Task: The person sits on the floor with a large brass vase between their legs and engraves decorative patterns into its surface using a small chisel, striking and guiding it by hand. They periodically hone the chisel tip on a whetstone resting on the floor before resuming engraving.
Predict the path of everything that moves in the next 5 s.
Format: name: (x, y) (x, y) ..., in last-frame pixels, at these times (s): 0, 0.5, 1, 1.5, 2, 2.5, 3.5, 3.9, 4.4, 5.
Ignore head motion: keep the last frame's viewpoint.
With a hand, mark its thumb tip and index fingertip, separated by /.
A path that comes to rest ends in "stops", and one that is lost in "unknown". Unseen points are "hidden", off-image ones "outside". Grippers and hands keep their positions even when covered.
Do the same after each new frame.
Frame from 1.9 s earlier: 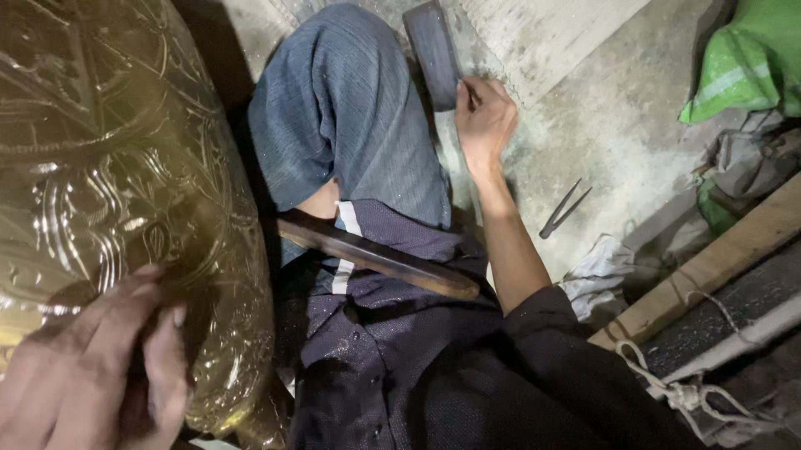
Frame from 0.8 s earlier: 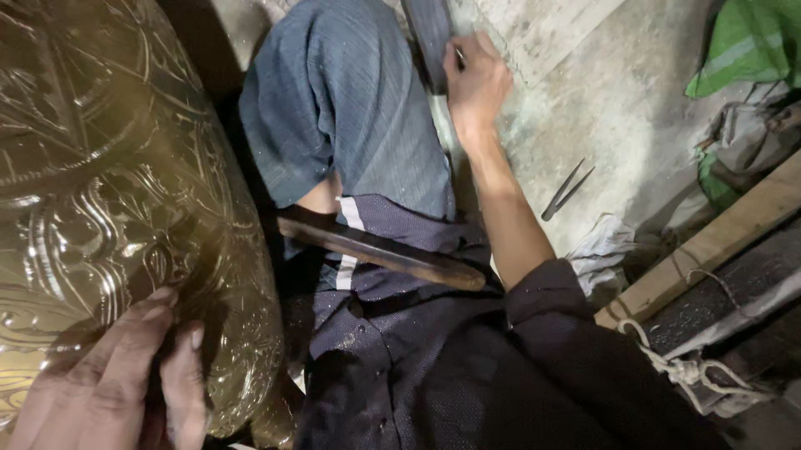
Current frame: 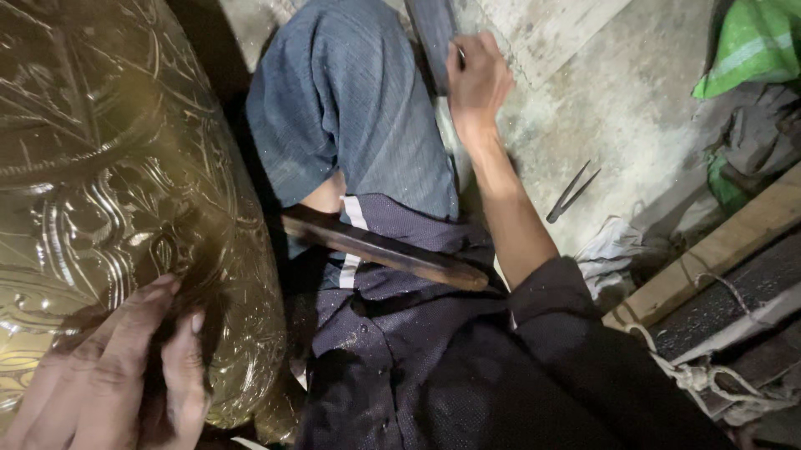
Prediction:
small metal chisel: (461, 56) (456, 51) (457, 49) (460, 66) (461, 78) (459, 75) (456, 47) (453, 47) (456, 40) (462, 78)
left hand: (180, 328)/(157, 291) (183, 321)/(153, 290) (183, 318)/(157, 282) (191, 314)/(160, 278) (187, 313)/(157, 282) (180, 316)/(157, 282) (149, 311)/(139, 273) (157, 314)/(141, 272) (151, 319)/(141, 276) (174, 311)/(152, 274)

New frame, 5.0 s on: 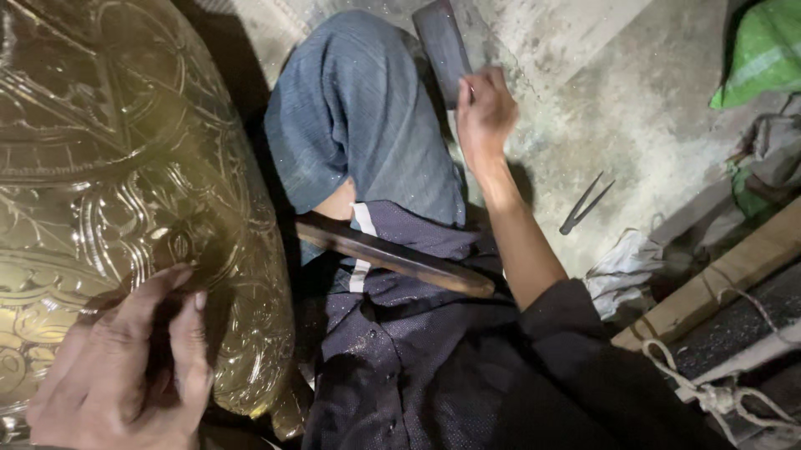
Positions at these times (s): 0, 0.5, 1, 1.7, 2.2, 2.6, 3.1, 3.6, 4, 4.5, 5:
small metal chisel: (471, 93) (469, 87) (468, 69) (486, 64) (344, 306) (333, 328) (328, 336) (318, 351) (322, 343) stops
left hand: (190, 303)/(172, 268) (189, 300)/(166, 270) (205, 276)/(184, 262) (114, 391)/(91, 377) (339, 344)/(325, 321) (317, 363)/(310, 350) (311, 369)/(304, 359) (296, 374)/(302, 364) (304, 367)/(300, 357) (301, 378)/(294, 365) (299, 368)/(302, 359)
right hand: (461, 71)/(464, 72) (464, 68)/(465, 68) (459, 52)/(461, 56) (488, 46)/(484, 37) (376, 288)/(366, 276) (349, 305)/(348, 294) (347, 322)/(353, 305) (334, 334)/(346, 327) (337, 333)/(342, 315) (344, 333)/(327, 316) (340, 332)/(323, 320)

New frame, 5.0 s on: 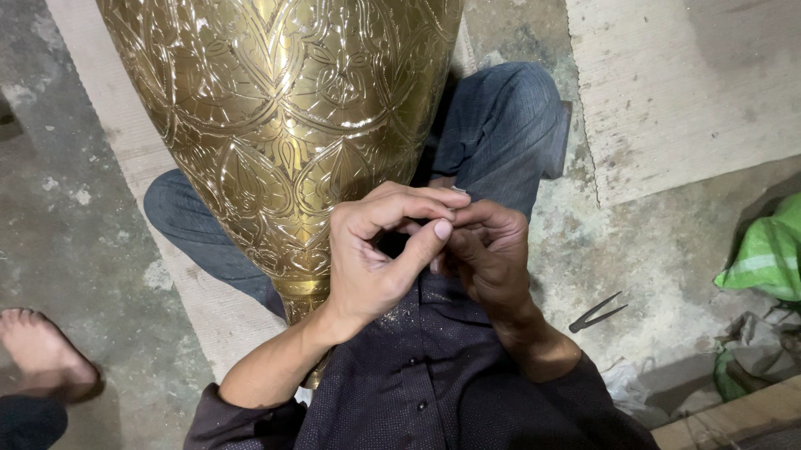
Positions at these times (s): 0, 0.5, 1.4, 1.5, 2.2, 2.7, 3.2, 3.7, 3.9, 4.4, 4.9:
small metal chisel: (451, 222) (446, 227) (569, 190) (563, 188) (556, 191) (558, 177) (559, 164) (558, 169) (556, 181) (557, 169) (559, 164)
left hand: (440, 224)/(451, 215) (438, 231)/(448, 216) (323, 206)/(319, 182) (277, 231)/(270, 210) (208, 275)/(201, 264) (181, 257)/(184, 255) (192, 260)/(190, 254) (189, 267)/(184, 256) (177, 268)/(174, 255) (157, 284)/(153, 264) (163, 261)/(167, 252)
right hand: (456, 235)/(446, 220) (457, 237)/(440, 218) (562, 173)/(567, 170) (559, 176)/(564, 174) (555, 180)/(555, 176) (557, 167)/(559, 164) (557, 161)/(557, 159) (556, 163)/(558, 161) (555, 169)/(557, 167) (554, 165)/(556, 162) (555, 162)/(558, 161)

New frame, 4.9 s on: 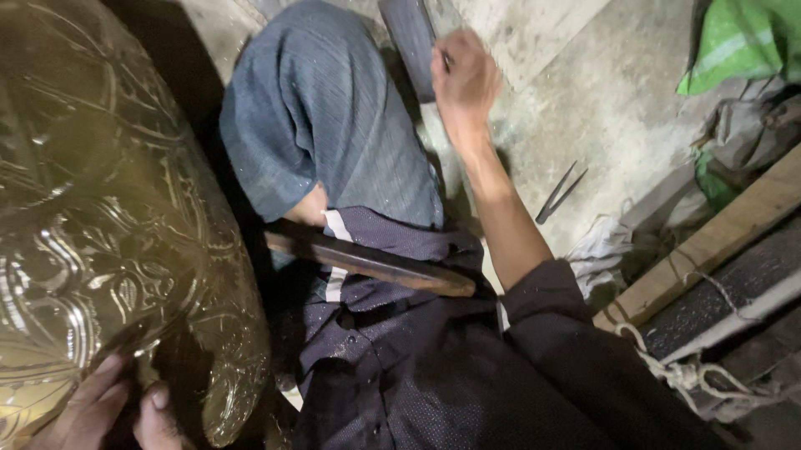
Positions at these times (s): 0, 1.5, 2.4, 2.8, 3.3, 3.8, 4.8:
small metal chisel: (446, 61) (440, 63) (428, 58) (430, 67) (424, 49) (416, 35) (418, 41)
left hand: (126, 393)/(122, 381) (141, 401)/(141, 388) (161, 408)/(143, 380) (165, 387)/(141, 376) (170, 425)/(139, 373) (165, 402)/(148, 375) (168, 394)/(161, 358)
right hand: (440, 61)/(443, 57) (428, 48)/(433, 47) (420, 46)/(420, 44) (419, 49)/(421, 49) (419, 39)/(420, 40) (409, 30)/(410, 28) (411, 33)/(411, 33)

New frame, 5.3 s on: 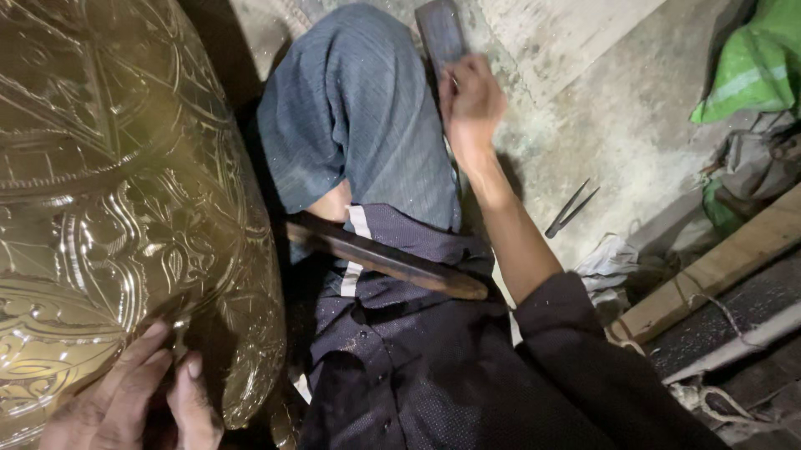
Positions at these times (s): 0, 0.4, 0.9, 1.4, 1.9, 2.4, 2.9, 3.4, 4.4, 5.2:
small metal chisel: (453, 84) (453, 82) (456, 98) (454, 94) (450, 83) (454, 103) (453, 98) (447, 79) (466, 70) (425, 243)
left hand: (170, 378)/(166, 346) (163, 388)/(147, 353) (159, 395)/(140, 355) (156, 377)/(152, 353) (169, 381)/(153, 357) (170, 390)/(153, 357) (176, 366)/(151, 364) (177, 367)/(152, 358) (191, 351)/(164, 328) (401, 330)/(386, 298)
right hand: (448, 70)/(446, 68) (447, 73)/(447, 70) (446, 77)/(448, 74) (450, 85)/(452, 83) (445, 83)/(446, 80) (446, 83)/(447, 82) (445, 81)/(448, 80) (444, 80)/(445, 77) (448, 50)/(447, 44) (446, 244)/(432, 228)

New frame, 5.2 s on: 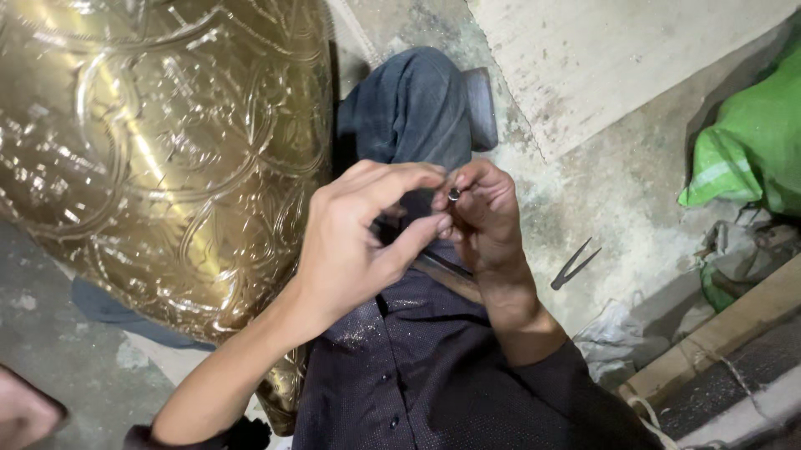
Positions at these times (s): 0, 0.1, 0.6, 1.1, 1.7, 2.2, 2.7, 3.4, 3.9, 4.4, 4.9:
small metal chisel: (454, 195) (447, 204) (429, 209) (412, 215) (398, 223) (394, 224) (392, 225) (394, 225) (394, 225) (394, 229) (385, 234)
left hand: (434, 226)/(429, 185) (442, 223)/(440, 193) (418, 215)/(420, 202) (401, 226)/(404, 208) (386, 229)/(390, 210) (376, 224)/(388, 210) (383, 231)/(388, 216) (381, 230)/(387, 217) (383, 231)/(386, 215) (383, 231)/(383, 217) (354, 221)/(381, 223)
right hand: (471, 194)/(461, 186) (465, 199)/(456, 192) (443, 212)/(437, 207) (431, 212)/(424, 207) (410, 231)/(409, 210) (394, 232)/(409, 218) (393, 232)/(406, 222) (392, 232)/(404, 217) (395, 234)/(403, 215) (408, 229)/(393, 220) (401, 234)/(383, 228)

